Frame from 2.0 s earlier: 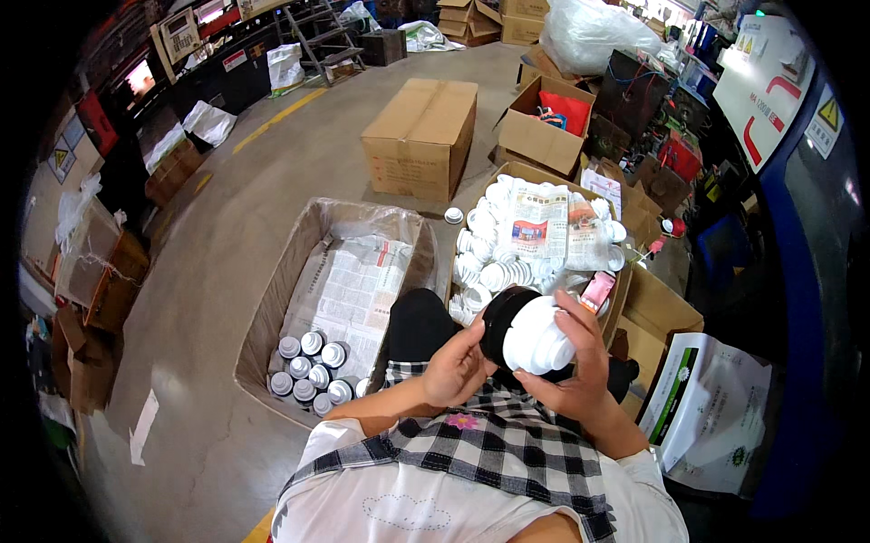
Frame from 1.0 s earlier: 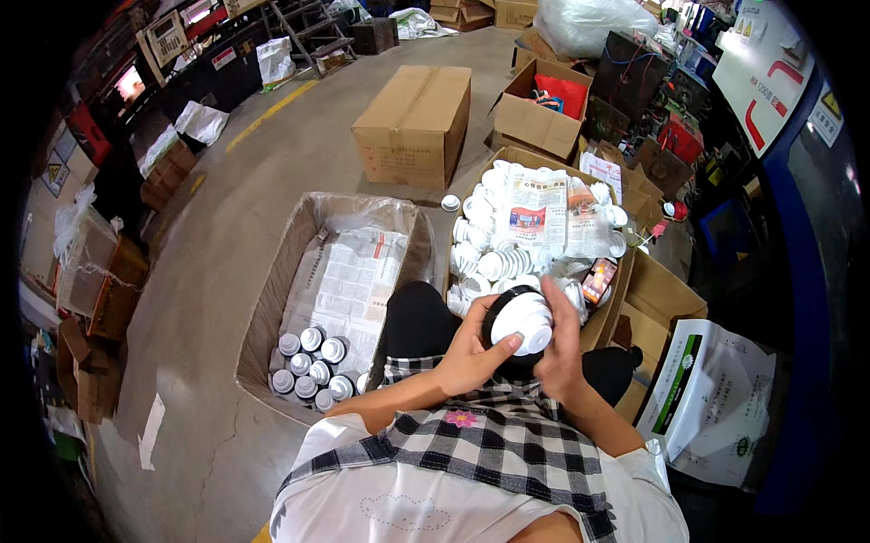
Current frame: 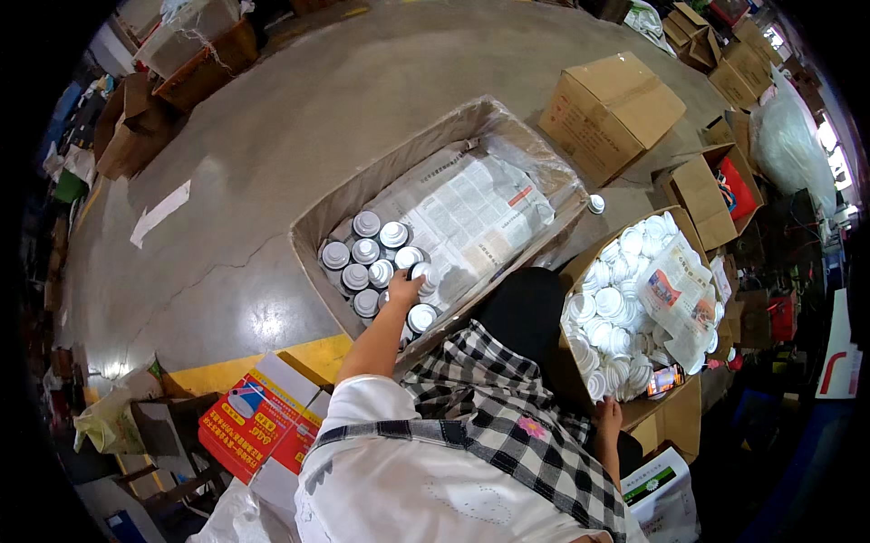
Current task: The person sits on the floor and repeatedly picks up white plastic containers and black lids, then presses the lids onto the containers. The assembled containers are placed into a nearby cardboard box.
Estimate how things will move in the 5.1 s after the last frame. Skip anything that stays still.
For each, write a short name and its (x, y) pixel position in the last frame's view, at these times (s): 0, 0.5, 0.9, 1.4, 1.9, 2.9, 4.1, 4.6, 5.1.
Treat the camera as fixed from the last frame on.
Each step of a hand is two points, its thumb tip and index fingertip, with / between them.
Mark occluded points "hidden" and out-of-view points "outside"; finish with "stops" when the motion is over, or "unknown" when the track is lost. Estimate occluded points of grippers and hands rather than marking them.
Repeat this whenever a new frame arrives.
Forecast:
folded newspaper with colour pictures: (678, 296) (678, 296) (678, 296) (678, 296) (678, 296) (678, 296) (653, 247) stops
left hand: (418, 276)/(405, 272) (408, 284)/(402, 278) (332, 308)/(315, 301) (340, 291)/(334, 281) (358, 256)/(346, 249) (634, 353)/(637, 346) (632, 273)/(616, 248) (632, 319)/(632, 307) (567, 404)/(580, 405)
right hand: (609, 394)/(600, 395) (618, 424)/(610, 428) (622, 423)/(614, 427) (611, 424)/(609, 426) (638, 447)/(634, 448) (653, 385)/(684, 380) (651, 372)/(685, 365) (685, 433)/(687, 452) (575, 480)/(570, 483)

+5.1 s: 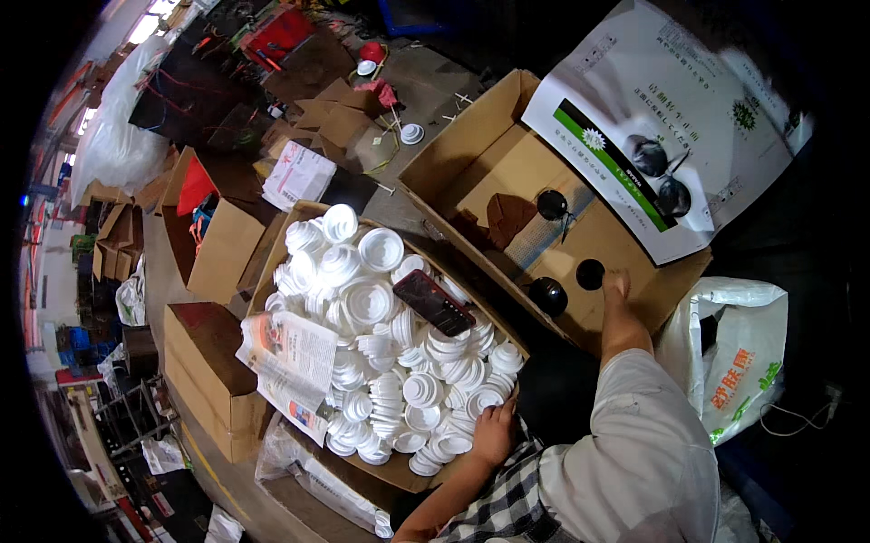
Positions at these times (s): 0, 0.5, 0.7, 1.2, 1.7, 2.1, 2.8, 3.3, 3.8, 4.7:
round black lid: (551, 205) (551, 205) (551, 205) (549, 207) (522, 224) (580, 263) (578, 273) (590, 231) (392, 348) hidden
round black lid: hidden (561, 232) (561, 232) (547, 234) (536, 248) (584, 290) (584, 297) (593, 268) (425, 416) hidden
round black lid: hidden hidden hidden hidden hidden hidden hidden hidden (406, 399) (369, 395)
left hand: (514, 423)/(512, 399) (510, 430)/(514, 405) (510, 431)/(513, 407) (511, 434)/(513, 410) (514, 438)/(512, 412) (508, 435)/(512, 411) (514, 432)/(516, 407) (516, 411)/(516, 387) (442, 444)/(436, 437) (360, 468)/(359, 459)
right hand: (608, 268)/(611, 269) (538, 301)/(548, 284) (528, 290)/(537, 271) (543, 220)/(572, 210) (524, 234)/(543, 223) (581, 269)/(596, 267) (574, 273)/(591, 263) (594, 244)/(611, 233) (414, 374)/(401, 340) (431, 416)/(424, 387)

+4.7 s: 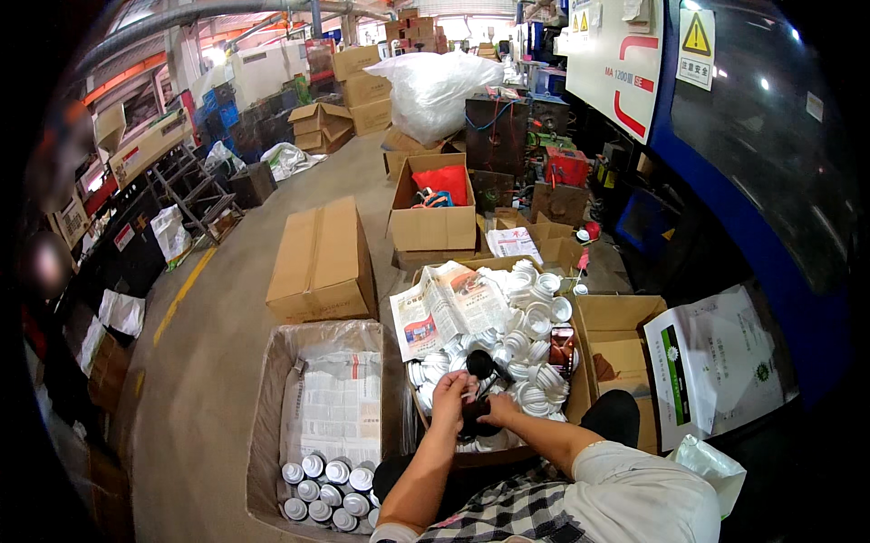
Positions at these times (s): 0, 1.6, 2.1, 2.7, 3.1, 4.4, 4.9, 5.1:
round black lid: hidden (491, 378) (504, 395) (402, 372) hidden (444, 398) stops
round black lid: hidden hidden hidden (486, 409) (486, 409) (498, 382) (484, 381) (461, 362)
round black lid: hidden hidden hidden (466, 421) (466, 421) (490, 419) (473, 416) (484, 416)
left hand: (464, 375)/(465, 373) (479, 385)/(472, 382) (494, 390)/(498, 385) (409, 369)/(406, 368) (473, 391)/(458, 379) (490, 379)/(497, 375) (487, 385)/(480, 381) (470, 372)/(447, 361)
right hand: (480, 421)/(492, 402) (492, 401)/(500, 398) (514, 429)/(523, 428) (635, 419)/(646, 422) (720, 479)/(730, 481) (502, 405)/(501, 416) (508, 414)/(528, 425) (517, 426)/(534, 434)

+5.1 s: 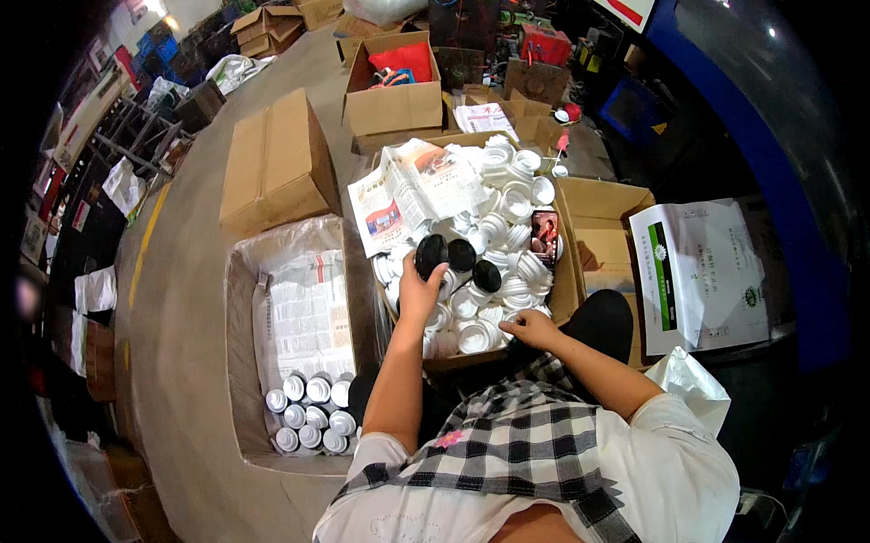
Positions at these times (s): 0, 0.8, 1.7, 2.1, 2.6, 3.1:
round black lid: (431, 254) (436, 305) (436, 305) (436, 305) hidden hidden
round black lid: (462, 315) (509, 314) (448, 333) stops
round black lid: (461, 254) (461, 254) (429, 256) stops
round black lid: (487, 276) (487, 276) (467, 256) (474, 264) (482, 273) (479, 274)
left hand: (442, 265)/(415, 254) (504, 334)/(501, 320) (437, 271)/(421, 254) (432, 270)/(421, 258) (463, 283)/(454, 267) (449, 272)/(439, 258)
right hand: (499, 325)/(518, 333) (525, 285)/(529, 278) (477, 281)/(481, 282) (482, 282)/(489, 278) (523, 296)/(518, 285) (482, 291)/(480, 286)

